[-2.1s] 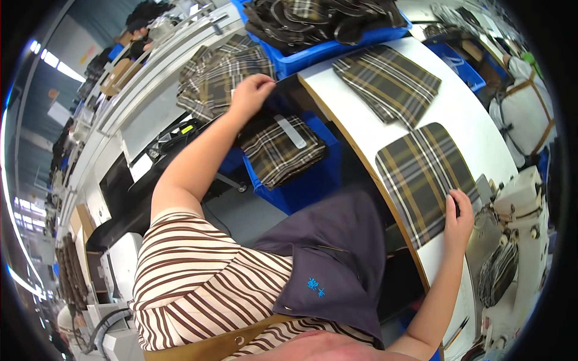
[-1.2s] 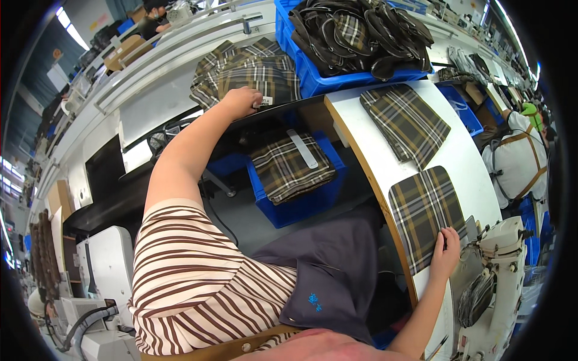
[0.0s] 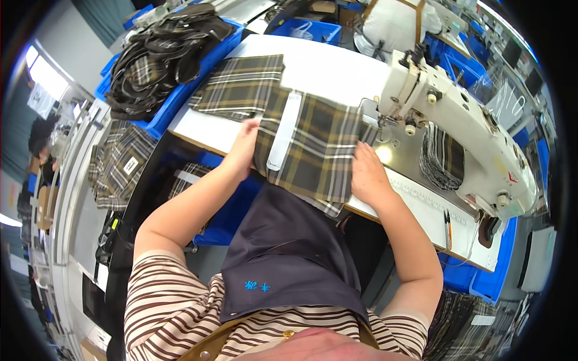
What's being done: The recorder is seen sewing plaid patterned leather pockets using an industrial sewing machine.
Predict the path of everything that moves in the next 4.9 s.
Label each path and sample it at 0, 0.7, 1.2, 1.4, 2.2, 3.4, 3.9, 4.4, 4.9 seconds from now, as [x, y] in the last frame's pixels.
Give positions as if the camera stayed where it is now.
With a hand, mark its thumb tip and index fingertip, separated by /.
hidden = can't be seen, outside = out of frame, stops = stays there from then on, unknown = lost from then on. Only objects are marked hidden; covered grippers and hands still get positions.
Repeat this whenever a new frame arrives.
plaid pocket panel with label and white strip: [307, 146] [322, 167] [322, 165] [322, 164] [325, 169] [330, 144] [327, 158] stops
left hand: [264, 123]/[268, 119] [363, 120]/[357, 118] [355, 123]/[352, 122] [352, 126]/[351, 122] [360, 148]/[369, 140] [351, 202]/[360, 172] [327, 216]/[339, 207] [325, 219]/[338, 214] [327, 216]/[337, 212]
right hand: [353, 168]/[351, 153] [347, 184]/[342, 167] [356, 191]/[355, 182] [356, 194]/[355, 183] [359, 199]/[360, 190] [357, 209]/[358, 201] [335, 224]/[335, 224] [331, 221]/[324, 227] [351, 222]/[354, 218]

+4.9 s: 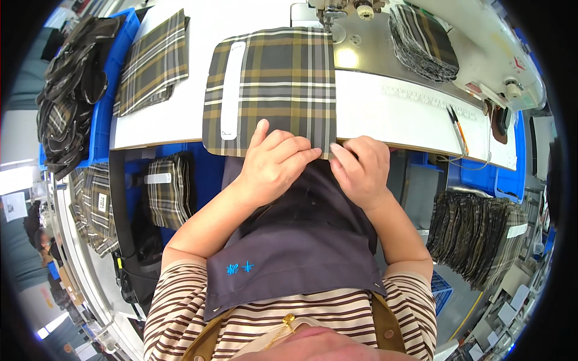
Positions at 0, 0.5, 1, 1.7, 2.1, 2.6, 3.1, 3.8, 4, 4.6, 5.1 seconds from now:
plaid pocket panel with label and white strip: [271, 90] [267, 81] [267, 56] [268, 26] [267, 15] [262, 5] [263, 6] [267, 5] [258, 8] [224, 137] [198, 135]
left hand: [304, 159]/[313, 152] [314, 138]/[328, 111] [318, 112]/[332, 85] [315, 72]/[329, 50] [316, 52]/[316, 34] [315, 33]/[314, 21] [315, 31]/[316, 17] [291, 16]/[287, 5] [284, 24]/[285, 13] [279, 199]/[280, 170] [202, 157]/[224, 138]
right hand: [335, 156]/[337, 152] [333, 157]/[328, 146] [338, 126]/[333, 115] [338, 85]/[333, 77] [337, 73]/[333, 59] [334, 73]/[334, 50] [336, 73]/[335, 51] [339, 69]/[339, 50] [337, 69]/[336, 49] [274, 115]/[258, 83] [245, 126]/[227, 96]

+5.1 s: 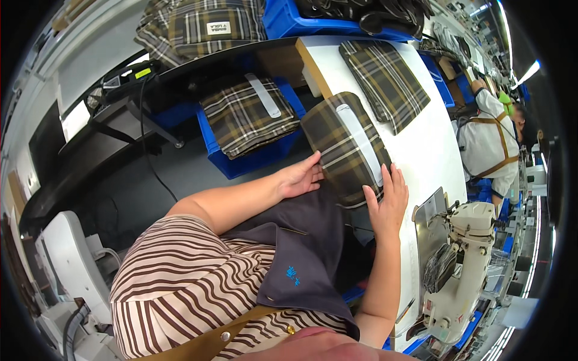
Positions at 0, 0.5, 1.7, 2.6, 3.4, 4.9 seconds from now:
plaid pocket panel with label and white strip: [347, 149] [271, 116] [253, 110] stops
plaid pocket panel with label and white strip: [215, 22] [215, 22] [215, 22] [215, 22] outside [397, 207]
plain plaid fabric panel: [388, 83] [388, 83] [400, 97] [391, 194] [391, 196] [363, 245]
left hand: [317, 151]/[328, 157] [235, 87]/[234, 88] [403, 144]/[401, 140] [257, 51]/[259, 40] outside [429, 197]/[424, 194]
right hand: [365, 189]/[384, 168] [372, 177]/[384, 159] [403, 178]/[406, 172] [401, 219]/[413, 208] [403, 220]/[414, 211] [395, 235]/[401, 228]

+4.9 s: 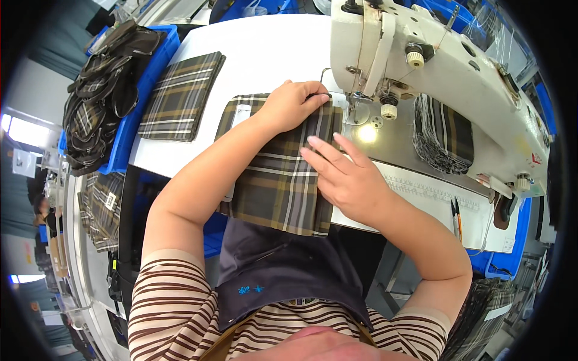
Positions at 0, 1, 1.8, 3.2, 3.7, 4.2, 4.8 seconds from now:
plaid pocket panel with label and white strip: [275, 171] [283, 176] [285, 175] [286, 163] [287, 166] [288, 167] [281, 166]
left hand: [326, 98]/[323, 99] [331, 113]/[324, 110] [336, 133]/[348, 120] [297, 227]/[309, 215] [304, 235]/[316, 227] [302, 236]/[315, 227] [305, 231]/[317, 221]
right hand: [325, 184]/[322, 171] [334, 200]/[332, 183] [340, 200]/[340, 185] [323, 249]/[330, 253] [312, 232]/[304, 242] [310, 234]/[302, 236] [327, 239]/[325, 231]

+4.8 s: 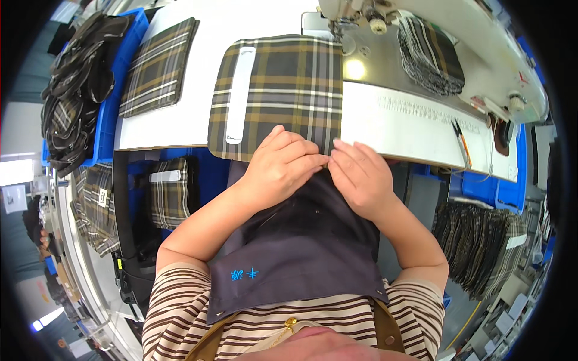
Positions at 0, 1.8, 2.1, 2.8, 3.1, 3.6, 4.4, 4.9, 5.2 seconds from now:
plaid pocket panel with label and white strip: [276, 97] [274, 31] [274, 23] [270, 12] [273, 13] [274, 14] [259, 71] [239, 121] [186, 175]
left hand: [313, 167]/[324, 152] [323, 63]/[326, 49] [324, 54]/[321, 40] [319, 33]/[323, 22] [321, 33]/[325, 21] [321, 31]/[322, 20] [251, 101]/[266, 90] [229, 167]/[241, 151] [165, 196]/[173, 185]
right hand: [338, 172]/[335, 163] [347, 93]/[343, 84] [345, 83]/[341, 68] [342, 85]/[343, 60] [344, 85]/[346, 62] [347, 83]/[349, 67] [328, 89]/[323, 64] [264, 132]/[247, 100] [241, 164]/[215, 139]

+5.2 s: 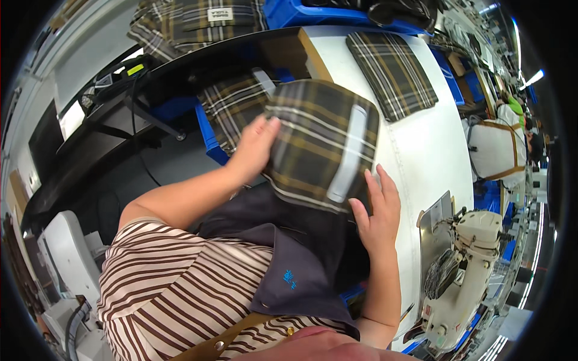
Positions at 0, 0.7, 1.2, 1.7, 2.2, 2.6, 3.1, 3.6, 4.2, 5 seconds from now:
plaid pocket panel with label and white strip: [320, 144] [252, 110] [266, 119] stops
plain plaid fabric panel: [392, 72] [392, 72] [392, 72] [396, 76] [405, 104] [408, 159] [453, 55] [397, 79] [390, 78] hidden
plain plaid fabric panel: hidden hidden hidden hidden hidden [394, 198] [410, 188] [410, 204] stops
plaid pocket panel with label and white strip: [215, 14] [215, 14] [215, 14] [215, 14] [215, 14] [215, 14] [215, 14] [215, 14] [221, 7] [360, 76]
left hand: [277, 118]/[289, 121] [217, 108]/[202, 99] [376, 83]/[387, 63] [389, 80]/[386, 75] [411, 101]/[407, 99] [421, 148]/[418, 149] [451, 54]/[450, 47] [389, 102]/[393, 91] [216, 29]/[219, 13] [314, 24]/[327, 36]

